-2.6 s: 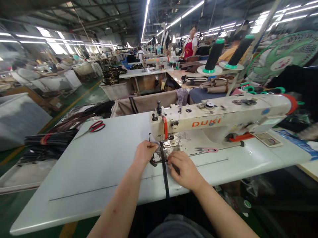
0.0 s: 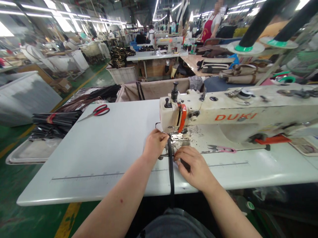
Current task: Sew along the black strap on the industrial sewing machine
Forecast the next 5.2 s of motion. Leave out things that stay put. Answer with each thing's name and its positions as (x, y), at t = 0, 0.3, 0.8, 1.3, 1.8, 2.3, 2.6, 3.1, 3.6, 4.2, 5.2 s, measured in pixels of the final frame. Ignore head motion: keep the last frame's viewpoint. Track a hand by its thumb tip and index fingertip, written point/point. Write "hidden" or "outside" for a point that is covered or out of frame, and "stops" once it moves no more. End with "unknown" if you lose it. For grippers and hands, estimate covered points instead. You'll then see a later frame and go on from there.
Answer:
right hand: (178, 160)/(174, 162) (179, 162)/(175, 162) (179, 162)/(175, 162) (179, 163)/(176, 163) (179, 163)/(176, 163) (179, 163)/(176, 163) (179, 163)/(177, 164) (179, 163)/(176, 163) (179, 163)/(176, 163) (179, 163)/(176, 163) (182, 153)/(177, 152)

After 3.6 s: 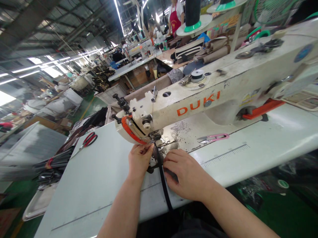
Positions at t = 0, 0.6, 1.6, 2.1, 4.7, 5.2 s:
black strap: (163, 178) (163, 178) (162, 176) (161, 165) (161, 159) (164, 165)
left hand: (152, 145)/(152, 146) (153, 145)/(152, 146) (152, 144)/(152, 145) (153, 143)/(156, 146) (151, 141)/(152, 145) (142, 148)/(144, 142)
right hand: (166, 172)/(164, 173) (166, 172)/(164, 173) (167, 159)/(163, 159) (166, 141)/(163, 144) unknown

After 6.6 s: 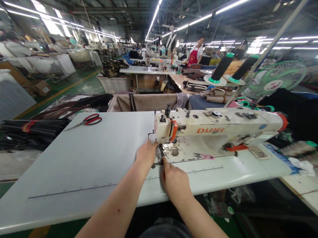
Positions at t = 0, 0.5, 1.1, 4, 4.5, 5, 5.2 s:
left hand: (153, 148)/(158, 144) (150, 147)/(154, 142) (152, 144)/(152, 146) (144, 123)/(145, 130) (151, 134)/(146, 134) (149, 129)/(147, 134) (146, 128)/(144, 133)

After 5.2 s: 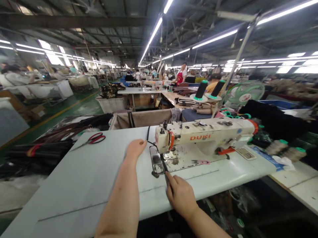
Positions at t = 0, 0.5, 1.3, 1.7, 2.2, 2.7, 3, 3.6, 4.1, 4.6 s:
black strap: (163, 163) (163, 163) (164, 166) (165, 167) (171, 180) (172, 186) (172, 187) (172, 188) (172, 187) (172, 185)
left hand: (146, 143)/(145, 147) (153, 148)/(148, 149) (138, 141)/(138, 137) (154, 159)/(158, 155) (165, 172)/(167, 168) (163, 174)/(166, 170) (162, 173)/(166, 168) (161, 172)/(166, 165) (163, 173)/(166, 169) (163, 172)/(166, 169)
right hand: (172, 184)/(167, 173) (170, 184)/(167, 173) (175, 190)/(173, 176) (175, 193)/(175, 194) (176, 196)/(175, 205) (179, 208)/(178, 225) (179, 208)/(179, 227) (179, 212)/(179, 233) (179, 210)/(179, 228) (177, 206)/(173, 208)

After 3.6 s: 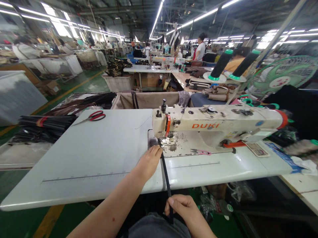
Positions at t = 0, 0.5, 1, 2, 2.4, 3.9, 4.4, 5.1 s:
black strap: (165, 172) (166, 171) (165, 169) (166, 172) (166, 172) (164, 164) (165, 160) (166, 170)
right hand: (167, 195)/(165, 212) (167, 194)/(165, 209) (165, 191)/(162, 191) (169, 191)/(165, 203) (168, 191)/(165, 204) unknown

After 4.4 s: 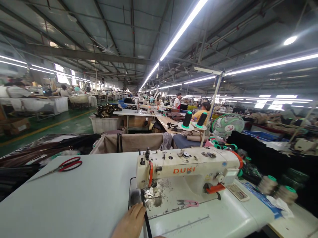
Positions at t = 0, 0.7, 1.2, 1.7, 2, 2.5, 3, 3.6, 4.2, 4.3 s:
black strap: (148, 223) outside outside outside outside outside outside outside stops
left hand: (137, 216)/(146, 211) (138, 216)/(145, 212) (138, 215)/(145, 204) (139, 215)/(145, 206) (139, 217)/(146, 209) (139, 217)/(145, 213) (141, 216)/(145, 212) (139, 216)/(145, 211) (141, 214)/(145, 203) (141, 214)/(145, 203)

